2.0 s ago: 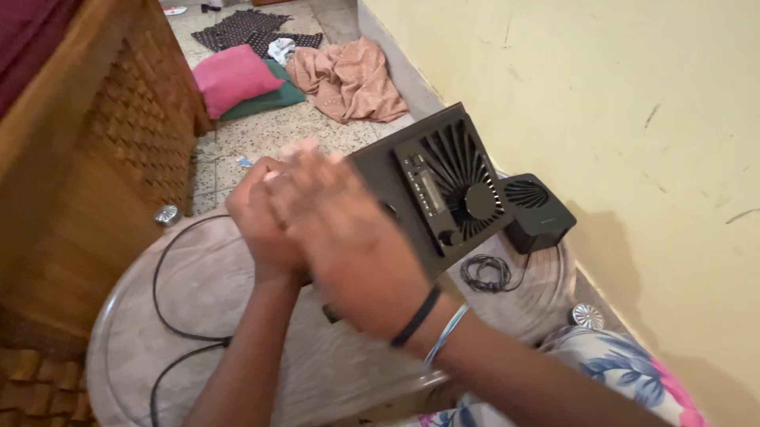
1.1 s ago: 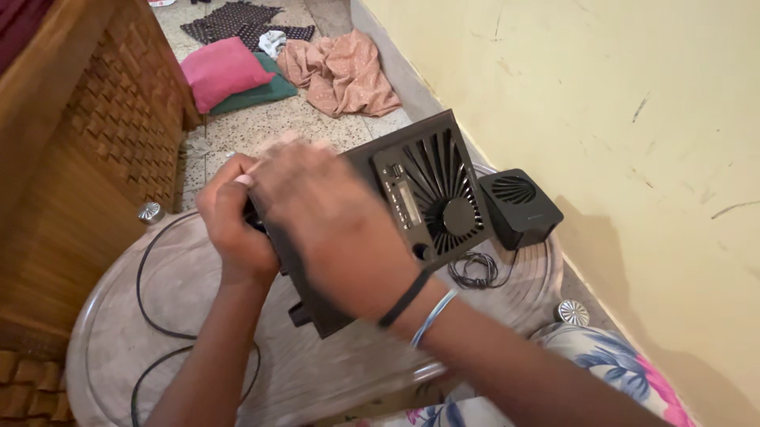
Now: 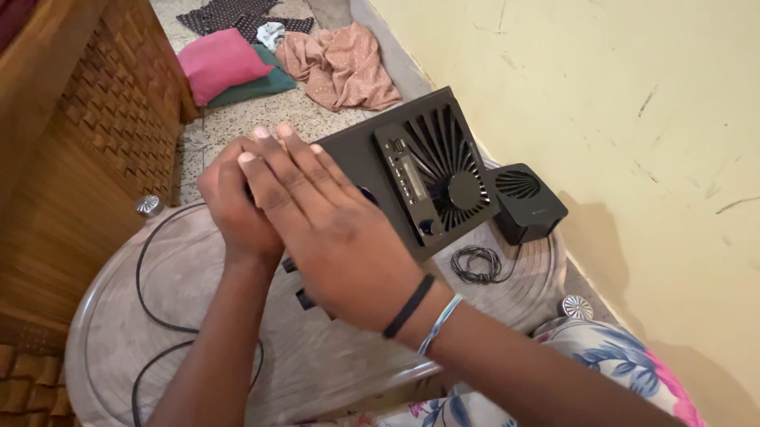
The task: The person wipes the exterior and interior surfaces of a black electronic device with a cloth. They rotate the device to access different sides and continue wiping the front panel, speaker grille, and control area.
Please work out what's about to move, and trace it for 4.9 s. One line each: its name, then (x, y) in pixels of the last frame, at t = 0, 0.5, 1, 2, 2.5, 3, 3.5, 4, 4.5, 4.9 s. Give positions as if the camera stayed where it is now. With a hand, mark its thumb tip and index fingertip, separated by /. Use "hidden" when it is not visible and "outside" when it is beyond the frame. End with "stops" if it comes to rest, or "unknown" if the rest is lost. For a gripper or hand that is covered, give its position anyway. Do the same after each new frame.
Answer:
large black speaker unit with round port and grille: (374, 198) (367, 193) (375, 192) (369, 192) (361, 182) (358, 177) (366, 189) (353, 165) (342, 161) (343, 167)
small tan cloth: hidden (312, 170) (337, 148) (340, 158) (343, 179) (362, 217) (333, 157) (342, 175) (325, 266) (305, 262)
left hand: (256, 153)/(268, 168) (232, 159)/(272, 162) (240, 161)/(277, 163) (238, 162)/(275, 166) (224, 147)/(254, 158) (215, 145)/(243, 158) (228, 161)/(261, 166) (210, 139)/(232, 147) (209, 134)/(231, 144) (206, 138)/(230, 151)
right hand: (299, 229)/(257, 155) (331, 174)/(305, 145) (336, 148)/(335, 130) (354, 169)/(338, 153) (371, 204)/(346, 174) (385, 228)/(359, 210) (348, 154)/(329, 148) (368, 193)/(348, 177) (340, 279)/(321, 262) (301, 300)/(305, 285)

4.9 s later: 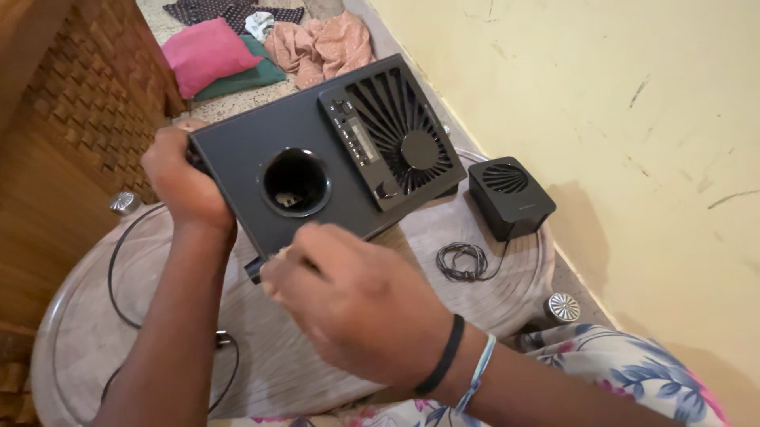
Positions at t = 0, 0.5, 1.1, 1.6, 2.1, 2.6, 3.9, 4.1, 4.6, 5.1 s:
large black speaker unit with round port and grille: (329, 163) (332, 164) (347, 182) (350, 184) (339, 161) (333, 163) (335, 166) (343, 173) (345, 176) (341, 170)
small tan cloth: (280, 257) (278, 258) (299, 190) (315, 138) (327, 170) (265, 248) (250, 231) (235, 203) (325, 181) (330, 220)
left hand: (185, 130)/(210, 144) (214, 136)/(210, 151) (233, 159)/(220, 170) (207, 150)/(248, 153) (192, 131)/(224, 140) (179, 131)/(208, 144) (190, 133)/(214, 158) (225, 149)/(219, 166) (196, 146)/(230, 153) (189, 139)/(217, 147)
right hand: (276, 297)/(279, 282) (292, 268)/(286, 250) (243, 233)/(236, 207) (322, 135)/(310, 113) (336, 174)/(332, 163) (282, 273)/(258, 252) (281, 263)/(259, 246) (247, 209)/(228, 189) (345, 183)/(332, 170) (348, 213)/(334, 196)

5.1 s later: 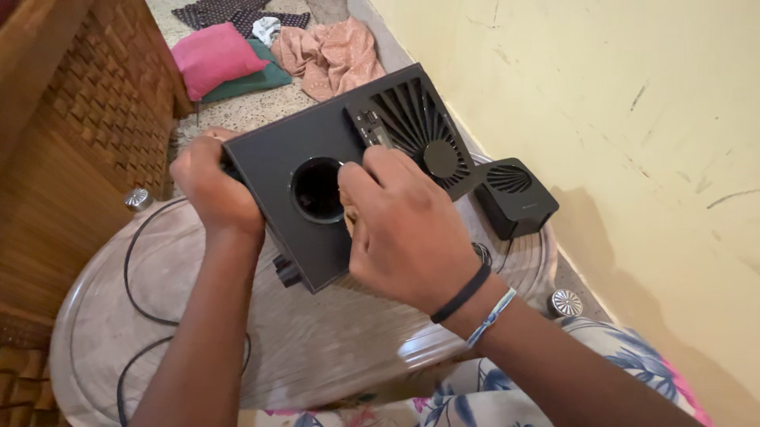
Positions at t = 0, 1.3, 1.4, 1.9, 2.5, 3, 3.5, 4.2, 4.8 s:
large black speaker unit with round port and grille: (355, 171) (348, 175) (346, 173) (354, 181) (359, 178) (360, 177) (356, 176) (351, 171) (343, 158)
small tan cloth: (350, 218) (344, 186) (351, 201) (308, 248) (313, 208) (308, 208) (302, 208) (335, 159) (366, 203)
left hand: (211, 139)/(237, 147) (205, 142)/(230, 153) (204, 143)/(232, 150) (209, 150)/(239, 160) (220, 149)/(254, 156) (220, 149)/(254, 157) (215, 144)/(246, 154) (209, 138)/(238, 159) (204, 121)/(231, 128)
right hand: (366, 212)/(355, 196) (357, 180)/(341, 170) (356, 192)/(350, 185) (332, 247)/(300, 222) (316, 227)/(325, 221) (329, 250)/(332, 230) (321, 224)/(330, 231) (359, 165)/(310, 123) (380, 198)/(342, 171)

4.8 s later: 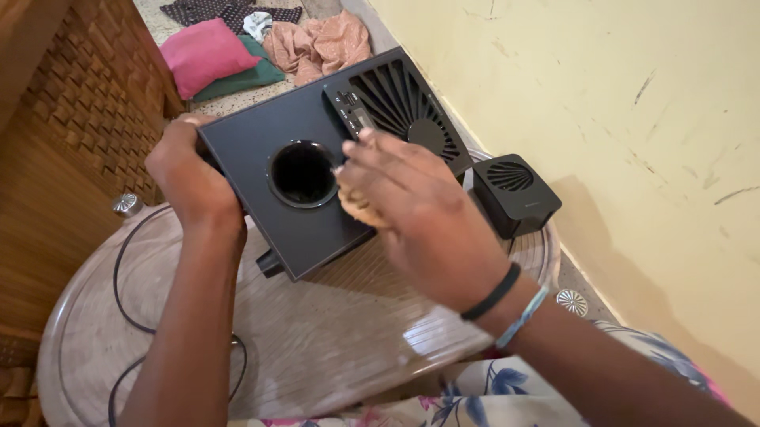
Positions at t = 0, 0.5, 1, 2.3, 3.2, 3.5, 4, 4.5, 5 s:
large black speaker unit with round port and grille: (337, 157) (344, 150) (337, 155) (330, 202) (340, 209) (334, 206) (334, 205) (332, 204) (324, 201)
small tan cloth: (360, 204) (381, 152) (391, 177) (398, 167) (433, 114) (351, 194) (378, 198) (429, 176) (428, 211)
left hand: (190, 121)/(219, 128) (255, 124)/(257, 106) (235, 129)/(239, 109) (173, 104)/(229, 130) (193, 122)/(248, 138) (195, 122)/(245, 136) (194, 119)/(247, 134) (192, 119)/(233, 131) (189, 119)/(235, 128)
right hand: (374, 199)/(333, 171) (394, 148)/(369, 121) (404, 169)/(375, 139) (416, 166)/(377, 139) (434, 110)/(414, 68) (371, 178)/(319, 153) (400, 185)/(348, 169) (457, 169)/(406, 148) (435, 238)/(402, 210)

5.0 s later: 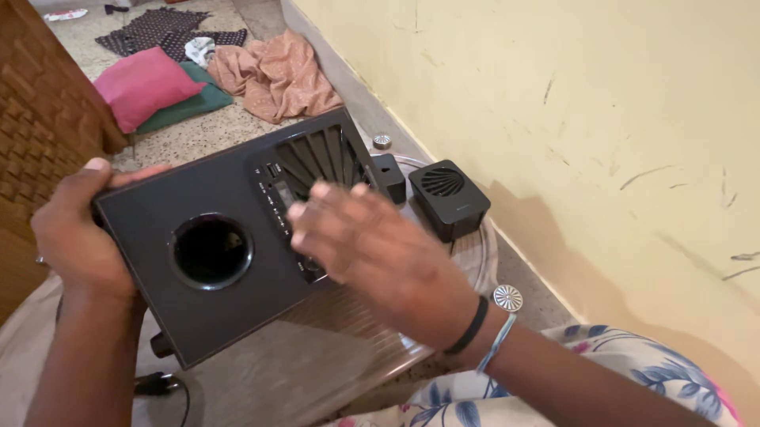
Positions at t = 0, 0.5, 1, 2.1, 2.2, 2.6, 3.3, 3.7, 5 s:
small tan cloth: (330, 235) (330, 273) (299, 237) (310, 239) (308, 241) (298, 254) (359, 214) (355, 209) (348, 229)
right hand: (342, 260)/(302, 237) (338, 277)/(303, 235) (264, 259)/(286, 157) (317, 285)/(284, 254) (320, 281)/(287, 258) (333, 295)/(297, 272) (342, 228)/(344, 230) (343, 239)/(341, 201) (328, 242)/(334, 226)

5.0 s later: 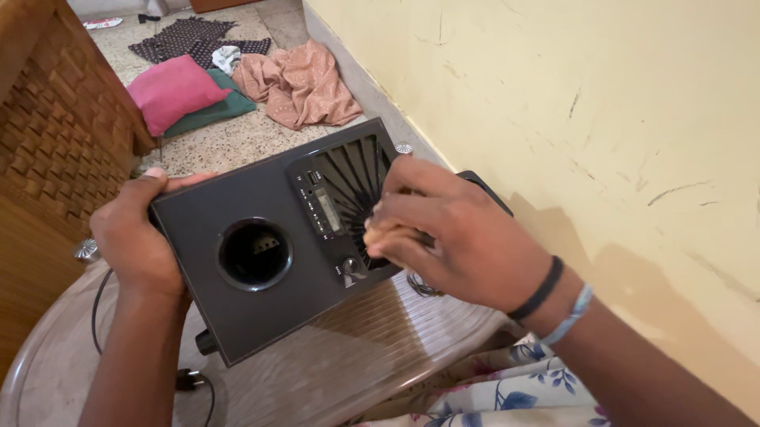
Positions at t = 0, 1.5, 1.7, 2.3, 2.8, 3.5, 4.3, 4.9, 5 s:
large black speaker unit with round port and grille: (293, 234) (309, 244) (313, 246) (302, 241) stops
small tan cloth: (392, 237) (427, 209) (421, 213) (397, 226) (388, 225) (418, 186) (347, 168) (340, 170) (334, 170)
left hand: (151, 169)/(190, 178) (159, 181)/(212, 190) (163, 181)/(216, 189) (158, 177)/(203, 185) (157, 178)/(205, 185) (151, 175)/(196, 187) stops
right hand: (372, 249)/(377, 234) (403, 213)/(404, 190) (396, 214)/(391, 198) (361, 307)/(405, 319) (379, 229)/(370, 207) (418, 186)/(423, 161) (341, 209)/(330, 178) (336, 219)/(320, 191) (338, 207)/(315, 185)

